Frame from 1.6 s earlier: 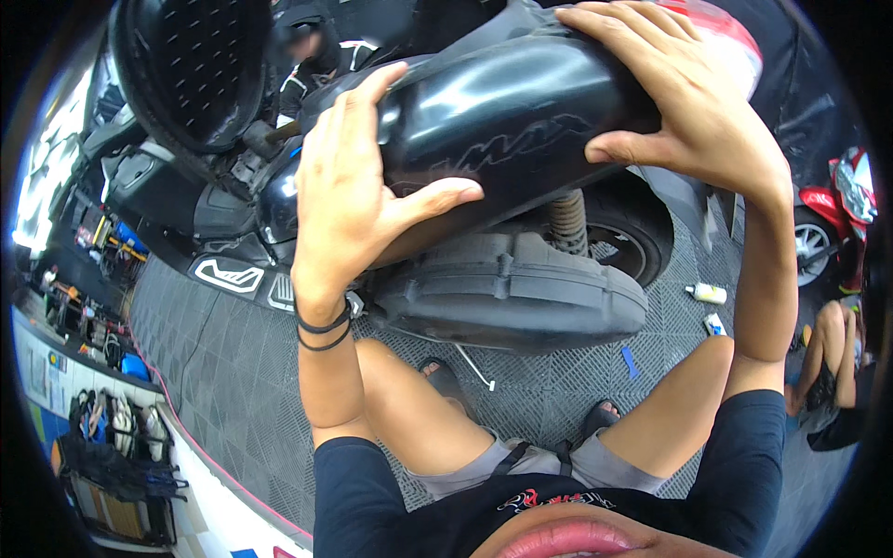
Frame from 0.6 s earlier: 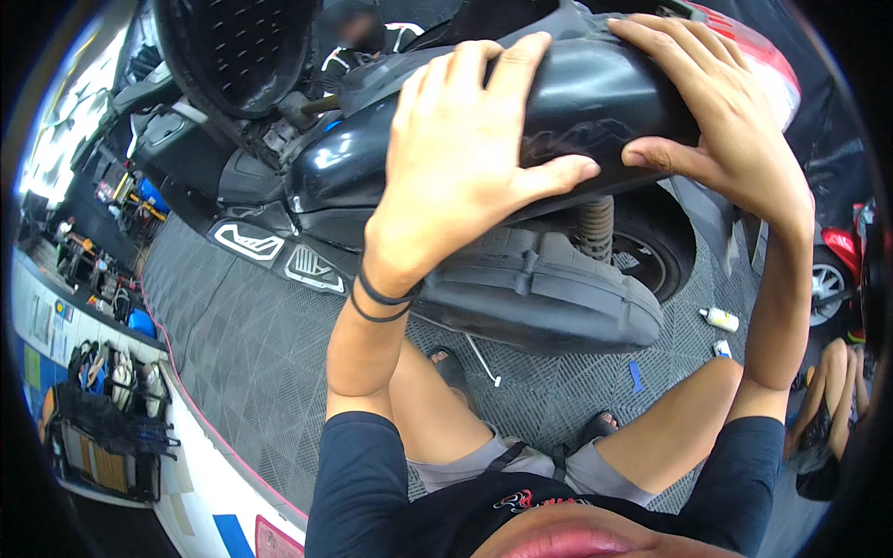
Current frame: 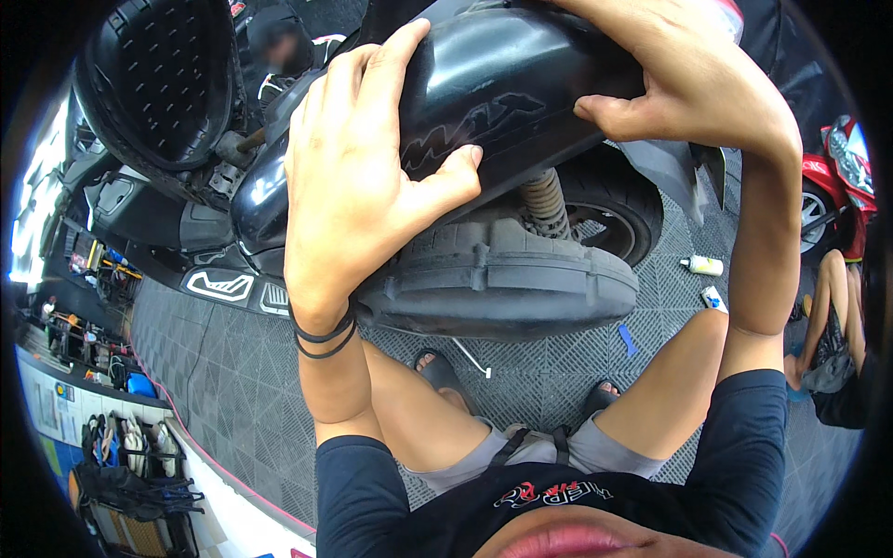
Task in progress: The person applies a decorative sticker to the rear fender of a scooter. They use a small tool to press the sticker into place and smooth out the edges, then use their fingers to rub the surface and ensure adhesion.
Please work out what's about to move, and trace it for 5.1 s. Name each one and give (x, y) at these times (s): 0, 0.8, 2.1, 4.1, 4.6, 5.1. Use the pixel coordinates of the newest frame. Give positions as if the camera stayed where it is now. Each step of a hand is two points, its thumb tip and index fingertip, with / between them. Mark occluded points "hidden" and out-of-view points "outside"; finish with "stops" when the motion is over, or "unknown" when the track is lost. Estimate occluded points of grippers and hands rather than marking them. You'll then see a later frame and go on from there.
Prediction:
glossy black scooter side panel: (453, 112) (457, 109) (455, 113) (440, 113) (464, 116) (439, 130)
left hand: (458, 159)/(426, 29) (455, 151)/(440, 23) (484, 141)/(418, 26) unknown
right hand: (587, 95)/outside (592, 112)/outside (582, 113)/outside (533, 122)/(513, 11) (513, 132)/(491, 22) (510, 128)/(488, 24)

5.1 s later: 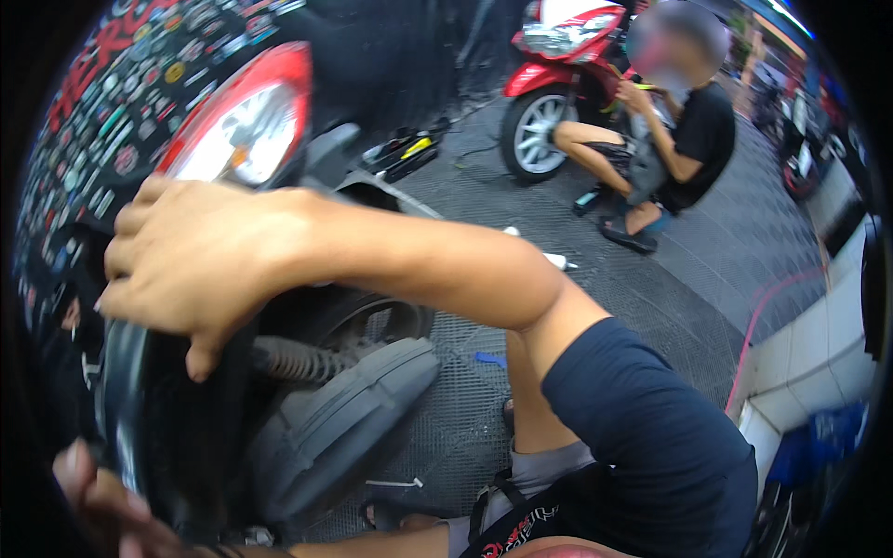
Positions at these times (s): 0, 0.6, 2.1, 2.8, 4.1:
glossy black scooter side panel: (167, 412) (166, 392) (176, 418) (160, 415) (174, 372)
right hand: (204, 367)/(140, 297) (247, 338)/(125, 261) (176, 311)/(133, 239) (191, 330)/(137, 271) (254, 409)/(272, 363)

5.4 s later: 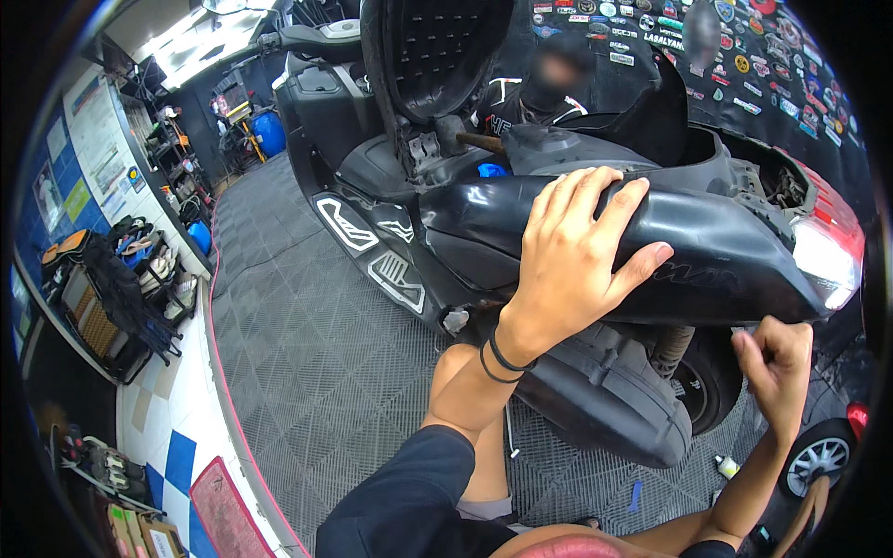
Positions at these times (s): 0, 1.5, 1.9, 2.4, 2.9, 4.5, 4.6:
right hand: (736, 330)/(757, 359) (763, 325)/(782, 357) (773, 314)/(787, 348) (767, 316)/(780, 353) (766, 314)/(779, 351) stops

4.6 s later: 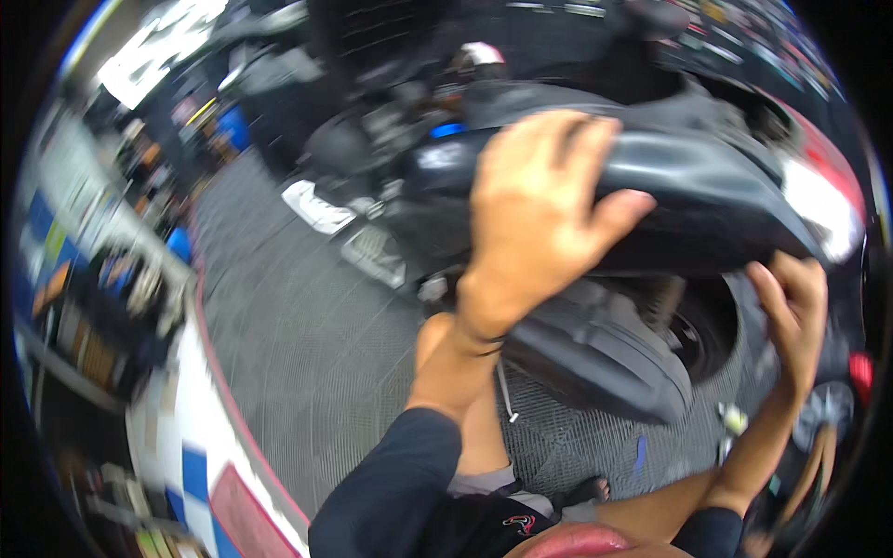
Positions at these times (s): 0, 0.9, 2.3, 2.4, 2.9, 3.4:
glossy black scooter side panel: (628, 199) (672, 193) (720, 240) (720, 240) (666, 195) (644, 150)
left hand: (636, 201)/(602, 126) (566, 160)/(546, 107) unknown
right hand: (751, 261)/(773, 304) (721, 266)/(730, 281) (726, 261)/(731, 277) (726, 260)/(731, 276) (727, 277)/(721, 261) unknown

